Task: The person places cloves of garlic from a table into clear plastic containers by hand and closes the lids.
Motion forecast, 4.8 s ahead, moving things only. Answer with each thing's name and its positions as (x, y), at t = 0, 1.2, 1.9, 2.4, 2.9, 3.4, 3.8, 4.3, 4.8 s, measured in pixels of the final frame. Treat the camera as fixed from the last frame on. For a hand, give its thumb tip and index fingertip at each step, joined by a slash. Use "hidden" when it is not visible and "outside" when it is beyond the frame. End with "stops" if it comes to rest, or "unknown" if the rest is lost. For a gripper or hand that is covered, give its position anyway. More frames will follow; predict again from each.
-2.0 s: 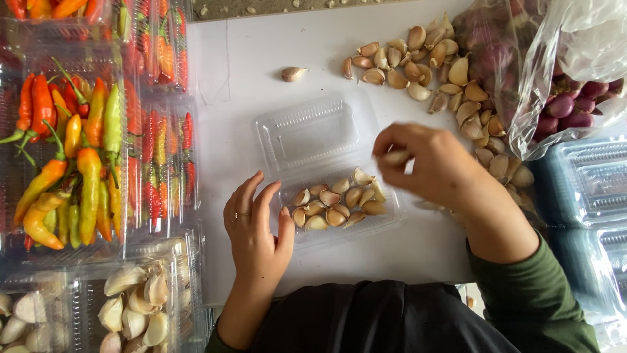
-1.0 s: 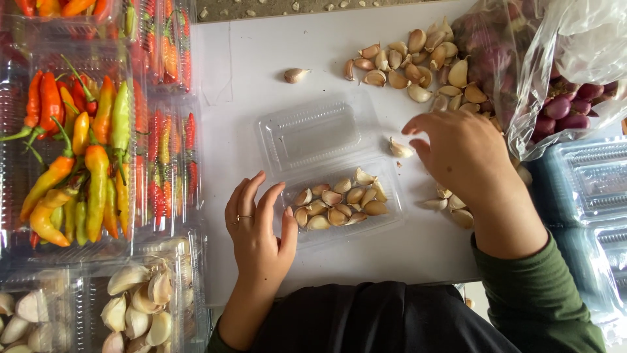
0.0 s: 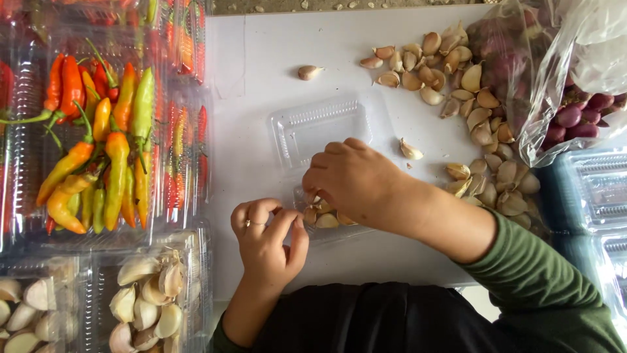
clear plastic clamshell container filled with garlic: (335, 176) (343, 183) (341, 181) (343, 181) (349, 189) (352, 207) (353, 208) stops
left hand: (295, 220)/(296, 221) (297, 205)/(276, 172) (297, 203)/(268, 168) (299, 205)/(271, 170) (269, 226)/(249, 180) (304, 208)/(296, 180) (310, 211)/(298, 179) (311, 212)/(300, 188) (314, 214)/(302, 190)
right hand: (322, 194)/(319, 187) (400, 147)/(392, 122) (396, 149)/(388, 124) (394, 152)/(395, 112) (466, 107)/(406, 149) (390, 208)/(397, 164) (390, 213)/(399, 167) (388, 211)/(397, 166) (388, 217)/(396, 171)

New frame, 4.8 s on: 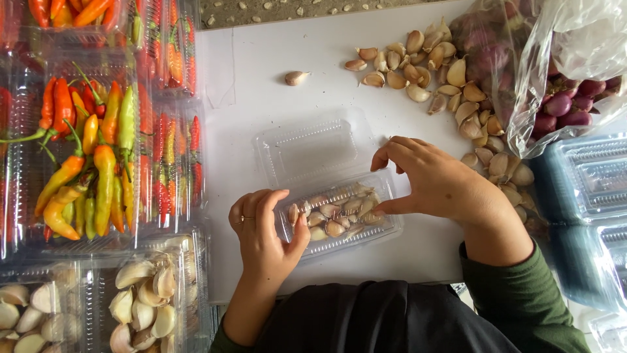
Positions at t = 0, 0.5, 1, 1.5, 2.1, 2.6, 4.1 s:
clear plastic clamshell container filled with garlic: (338, 212) (338, 213) (338, 216) (338, 217) (337, 224) (299, 287) outside
left hand: (300, 215)/(286, 192) (302, 217)/(287, 195) (302, 222)/(285, 198) (294, 219)/(268, 196) (279, 243)/(245, 201) outside outside
right hand: (374, 215)/(381, 169) (371, 216)/(373, 173) (375, 222)/(381, 179) (377, 219)/(375, 174) (389, 197)/(372, 167) (353, 194)/(335, 173) (147, 323)/(110, 278)

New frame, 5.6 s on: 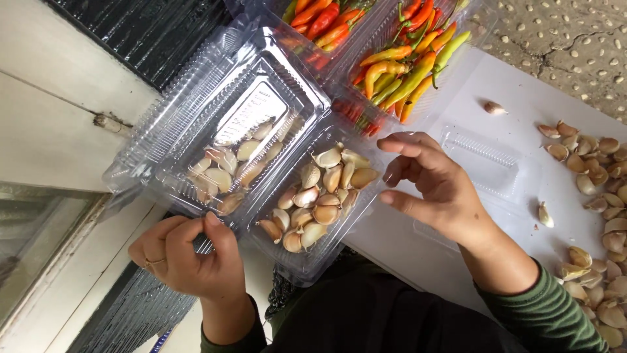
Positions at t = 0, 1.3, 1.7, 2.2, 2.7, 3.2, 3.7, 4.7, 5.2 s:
clear plastic clamshell container filled with garlic: (299, 181) (306, 186) (306, 189) (305, 185) (309, 174) stops
clear plastic clamshell container: (470, 186) (470, 186) (470, 186) (470, 186) (470, 186) (470, 186) (470, 186) (484, 203) (483, 203)
handful of garlic cloves: hidden hidden hidden hidden hidden (586, 250) (586, 250) (586, 250) (561, 220)
left hand: (198, 214)/(205, 224) (247, 221)/(224, 177) (260, 226)/(237, 176) (256, 218)/(235, 167) (301, 326)/(281, 259) (487, 341)/(501, 319) (488, 227)/(503, 209) (449, 210)/(469, 196) (448, 207)/(467, 191)
right hand: (384, 199)/(382, 148) (374, 213)/(373, 168) (374, 213)/(374, 175) (374, 205)/(375, 163) (381, 212)/(386, 172) (456, 208)/(444, 203) (543, 215)/(545, 204) (540, 279)/(598, 239) (545, 243)/(561, 207)

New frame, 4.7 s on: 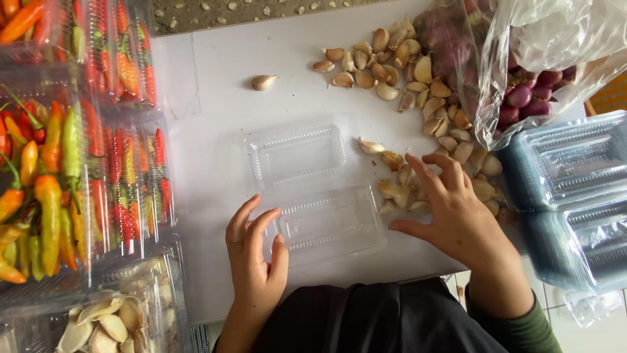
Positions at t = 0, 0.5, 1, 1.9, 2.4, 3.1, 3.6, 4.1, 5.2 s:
handful of garlic cloves: (394, 178) (370, 166) (366, 165) (408, 154) (313, 242) (305, 241) stops
few pale garlic cloves: hidden hidden hidden hidden (403, 183) (409, 185) (410, 185) (405, 203) (339, 211)
small garlic clove: hidden hidden (348, 180) (348, 180) (348, 180) (348, 180) (348, 180) (348, 180) (366, 158)
left hand: (274, 238)/(279, 215) (271, 238)/(271, 213) (263, 235)/(261, 213) (270, 238)/(272, 215) (281, 231)/(264, 206) (273, 232)/(266, 209) (273, 233)/(271, 213) (273, 234)/(271, 215) (262, 238)/(265, 218)
right hand: (394, 227)/(410, 157) (378, 190)/(368, 148) (367, 186)/(361, 154) (398, 168)/(403, 140) (326, 256)/(303, 227) (407, 204)/(396, 185) (408, 199)/(405, 180) (391, 212)/(393, 196) (372, 163)/(368, 152)

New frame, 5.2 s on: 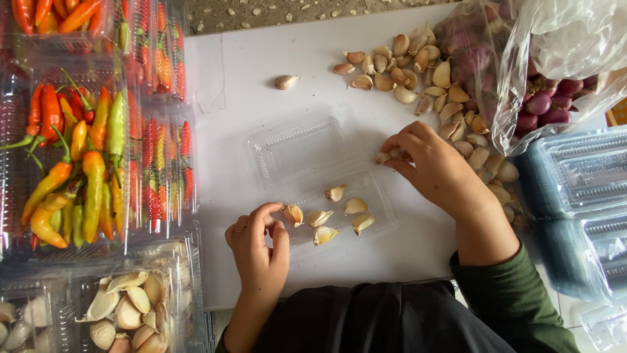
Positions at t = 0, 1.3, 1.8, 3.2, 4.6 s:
left hand: (277, 228)/(281, 209) (292, 231)/(294, 205) (291, 229)/(294, 205) (308, 232)/(319, 216) (323, 243)/(327, 236)
right hand: (387, 162)/(384, 151) (331, 225)/(312, 219) (314, 224)/(303, 215) (338, 234)/(328, 205) (347, 221)/(343, 212)

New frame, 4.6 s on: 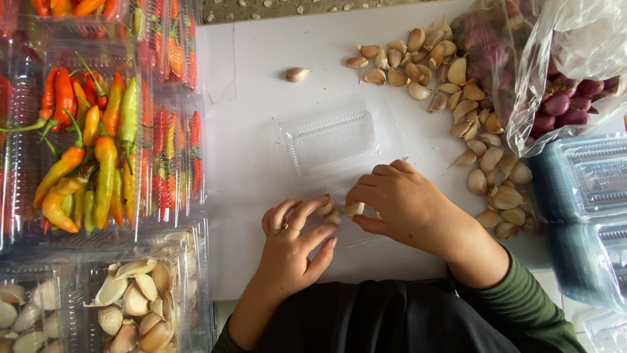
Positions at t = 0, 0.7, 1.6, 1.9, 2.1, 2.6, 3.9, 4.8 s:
few pale garlic cloves: (355, 209) (344, 198) (369, 194) (347, 204) (346, 206) (339, 219) (363, 211) (351, 213)
left hand: (331, 239)/(336, 232) (327, 233)/(332, 223) (326, 231)/(332, 219) (323, 229)/(335, 216) (321, 230)/(332, 218) (318, 229)/(332, 218) (323, 230)/(325, 227) (324, 231)/(328, 225)
right hand: (356, 217)/(352, 208) (351, 200)/(343, 189) (368, 188)/(369, 185) (352, 234)/(342, 230) (361, 233)/(344, 223) (344, 222)/(339, 223) (358, 214)/(354, 213) (355, 222)/(352, 207)

